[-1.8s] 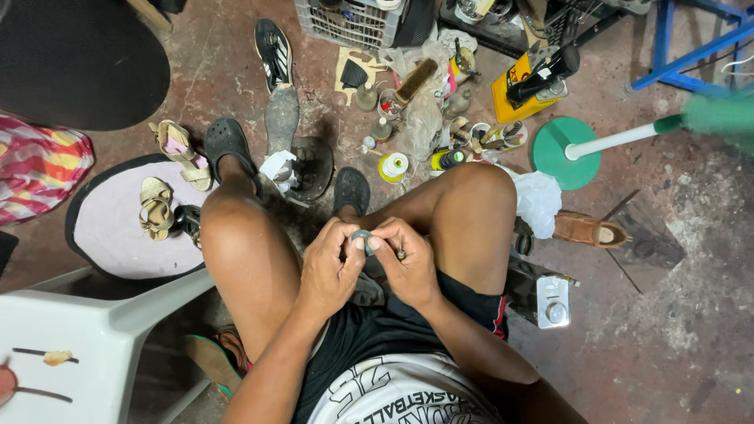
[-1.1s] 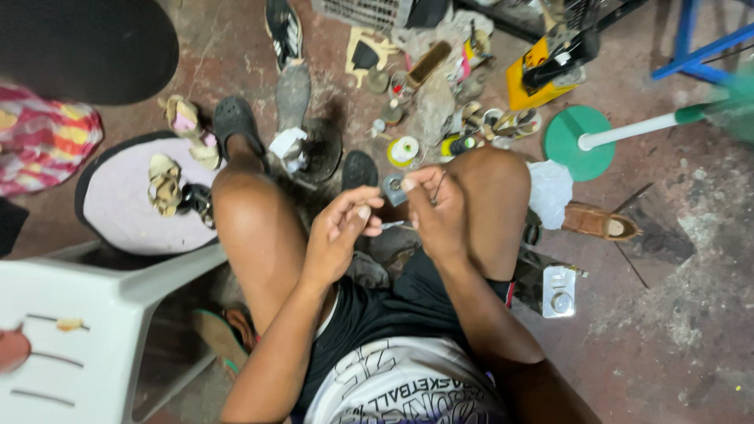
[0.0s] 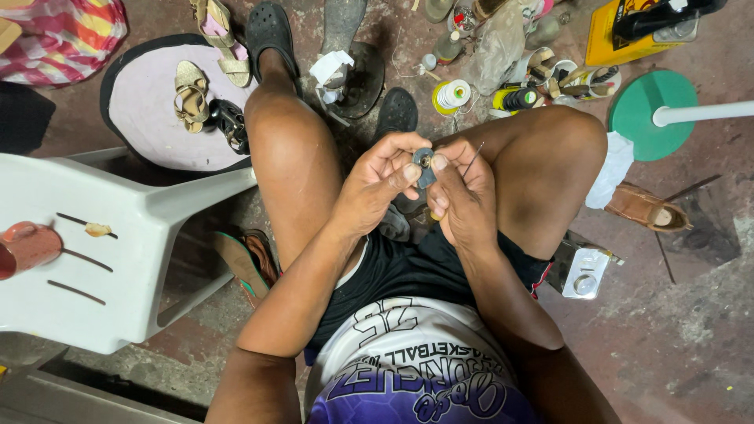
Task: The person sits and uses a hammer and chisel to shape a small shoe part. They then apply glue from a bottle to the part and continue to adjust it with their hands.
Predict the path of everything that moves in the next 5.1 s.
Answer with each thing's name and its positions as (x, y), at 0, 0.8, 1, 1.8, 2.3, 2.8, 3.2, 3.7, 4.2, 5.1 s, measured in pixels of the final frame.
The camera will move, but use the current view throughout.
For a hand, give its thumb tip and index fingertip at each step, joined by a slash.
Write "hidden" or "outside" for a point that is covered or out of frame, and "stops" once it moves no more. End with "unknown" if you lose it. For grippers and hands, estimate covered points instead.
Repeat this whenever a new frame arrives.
small grey leather tab with metal snap: (424, 166) (417, 168) (422, 169) (423, 174) (428, 178) (441, 193) (436, 177) (437, 187) (433, 188) (433, 173)
left hand: (415, 166)/(426, 145) (407, 174)/(415, 146) (413, 176)/(417, 148) (435, 188)/(429, 157) (439, 195)/(431, 156) (446, 205)/(442, 171) (444, 194)/(435, 162) (443, 201)/(435, 167) (441, 201)/(434, 171) (431, 186)/(427, 156)
right hand: (442, 158)/(439, 161) (441, 180)/(436, 164) (444, 178)/(438, 160) (449, 183)/(439, 167) (449, 183)/(440, 176) (455, 191)/(454, 195) (451, 181)/(448, 177) (461, 191)/(455, 195) (450, 187)/(445, 180) (444, 175)/(443, 170)

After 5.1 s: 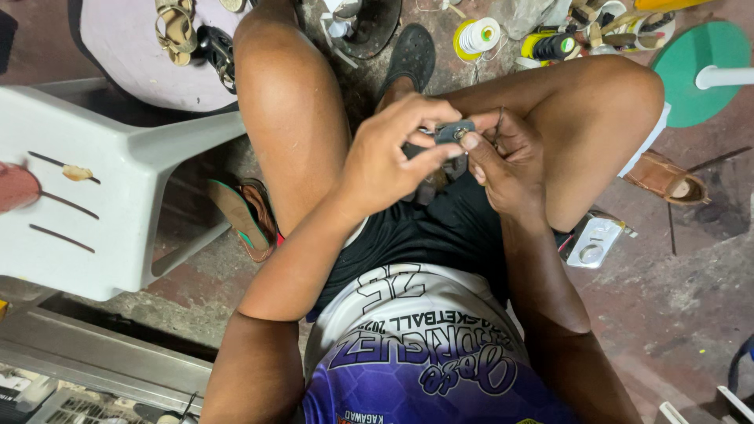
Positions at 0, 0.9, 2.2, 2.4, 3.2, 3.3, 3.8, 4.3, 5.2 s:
small grey leather tab with metal snap: (454, 132) (449, 127) (450, 121) (451, 122) (449, 132) (449, 134) (472, 143) (473, 142) (463, 136)
thin awl-like chisel with yellow handle: hidden (492, 158) (494, 143) (494, 143) (496, 153) (497, 153) (506, 154) (516, 161) (505, 165)
left hand: (452, 148)/(451, 113) (446, 132)/(449, 115) (442, 133)/(440, 99) (441, 136)/(442, 99) (447, 140)/(449, 110) (447, 143)/(451, 119) (463, 161)/(469, 148) (466, 152)/(462, 122) (465, 143)/(467, 111)
right hand: (464, 135)/(464, 129) (471, 136)/(467, 122) (464, 130)/(468, 126) (463, 130)/(466, 128) (463, 137)/(475, 126) (463, 138)/(475, 128) (481, 155)/(485, 124) (472, 156)/(489, 135) (468, 148)/(476, 142)

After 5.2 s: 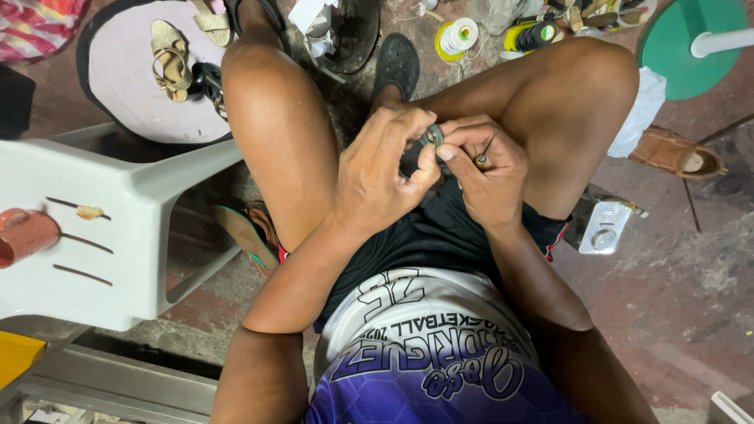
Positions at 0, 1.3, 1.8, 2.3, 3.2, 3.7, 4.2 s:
small grey leather tab with metal snap: (432, 137) (450, 133) (438, 125) (366, 77) (325, 70) (299, 49) (355, 45)
thin awl-like chisel with yellow handle: (482, 159) (479, 142) (469, 144) (608, 176) (508, 136) hidden hidden
left hand: (432, 143)/(424, 113) (447, 149)/(442, 124) (434, 134)/(431, 118) (358, 83)/(362, 66) (322, 78)/(316, 69) (296, 58)/(291, 60) (341, 51)/(343, 47)
right hand: (443, 147)/(450, 140) (469, 126)/(463, 124) (460, 127)/(453, 122) (634, 142)/(615, 138) (516, 157)/(513, 152) (530, 139)/(539, 127) (479, 124)/(482, 117)

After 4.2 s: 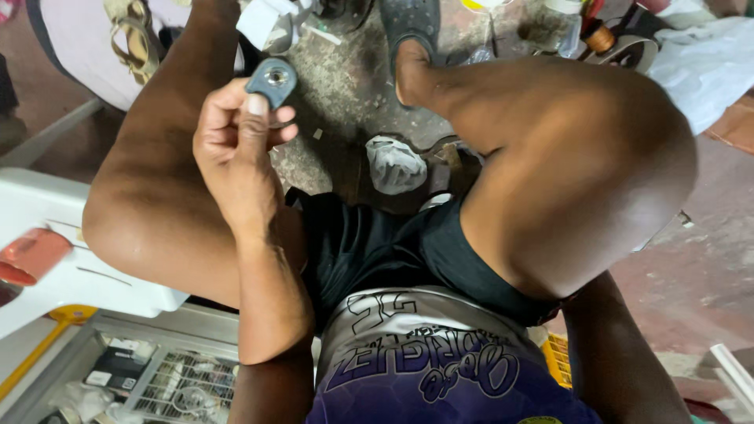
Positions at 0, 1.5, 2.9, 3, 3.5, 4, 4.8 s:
small grey leather tab with metal snap: (272, 81) (237, 30) (239, 21) (248, 21) (252, 13) (260, 14) (232, 25)
hammer with wooden handle: hidden hidden (258, 27) (256, 38) (262, 36) (252, 50) outside
left hand: (254, 97)/(256, 85) (227, 47)/(234, 47) (236, 19)/(241, 21) (236, 16)/(240, 17) (249, 14)/(252, 16) (245, 15)/(250, 16) (226, 43)/(229, 40)
right hand: (465, 88)/(469, 76) (504, 119)/(508, 111) (271, 59)/(274, 31) (268, 62)/(265, 26) (274, 68)/(276, 33) (258, 77)/(258, 50) (690, 129)/(721, 81)

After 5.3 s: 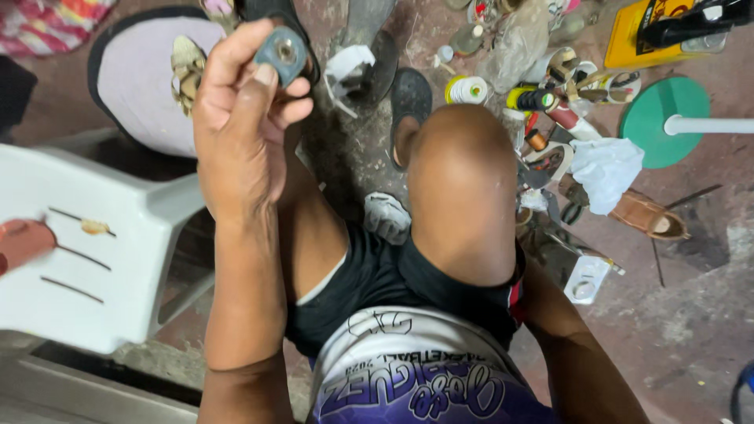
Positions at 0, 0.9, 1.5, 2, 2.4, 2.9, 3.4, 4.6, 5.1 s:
small grey leather tab with metal snap: (282, 54) (338, 51) (350, 62) (347, 106) (340, 118) (359, 120) stops
translucent white glue bottle: (444, 54) (450, 62) (433, 63) (564, 63) (449, 135) (455, 123) (454, 120) (459, 114) (459, 114)
left hand: (262, 73)/(263, 35) (342, 64)/(328, 41) (352, 73)/(344, 48) (350, 121)/(338, 95) (343, 133)/(333, 105) (364, 132)/(349, 108) stops
right hand: (483, 187)/(492, 171) (442, 56)/(459, 55) (429, 64)/(445, 60) (544, 92)/(578, 53) (451, 145)/(480, 110) (451, 137)/(477, 98) (450, 131)/(476, 91) (455, 121)/(480, 85) (454, 120)/(482, 84)

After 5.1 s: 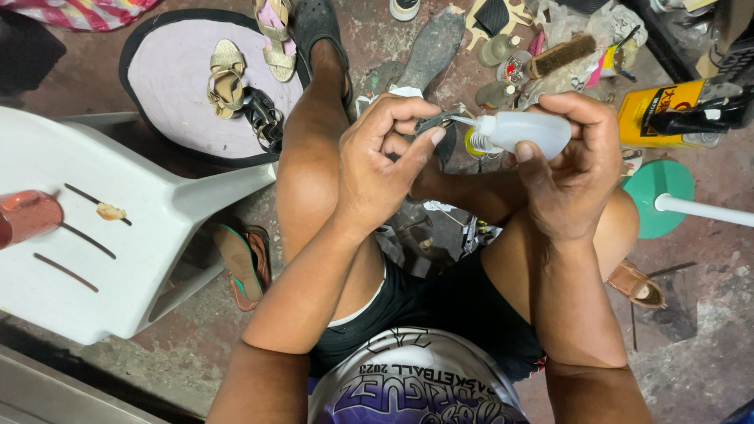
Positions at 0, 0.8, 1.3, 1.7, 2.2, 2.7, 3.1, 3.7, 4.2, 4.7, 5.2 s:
small grey leather tab with metal snap: (437, 120) (438, 118) (438, 119) (438, 120) (438, 120) (438, 119) (439, 121) (451, 120) (454, 121) (457, 121) (461, 120)
translucent white glue bottle: (527, 133) (529, 131) (529, 132) (531, 133) (529, 133) (532, 132) (568, 116) (505, 128) (504, 125) (505, 123) (522, 118)
left hand: (439, 134)/(432, 111) (439, 133)/(434, 111) (440, 133)/(434, 111) (440, 133)/(435, 111) (440, 132)/(435, 112) (442, 133)/(436, 112) (438, 131)/(433, 105) (446, 132)/(442, 106) (452, 136)/(454, 115) (456, 134)/(456, 106) (455, 131)/(457, 115)
right hand: (518, 139)/(553, 110) (520, 138)/(557, 107) (519, 138)/(560, 103) (519, 138)/(562, 105) (519, 139)/(564, 99) (521, 138)/(566, 103) (571, 128)/(582, 101) (469, 134)/(503, 110) (468, 128)/(506, 108) (470, 129)/(506, 107) (487, 122)/(516, 100)

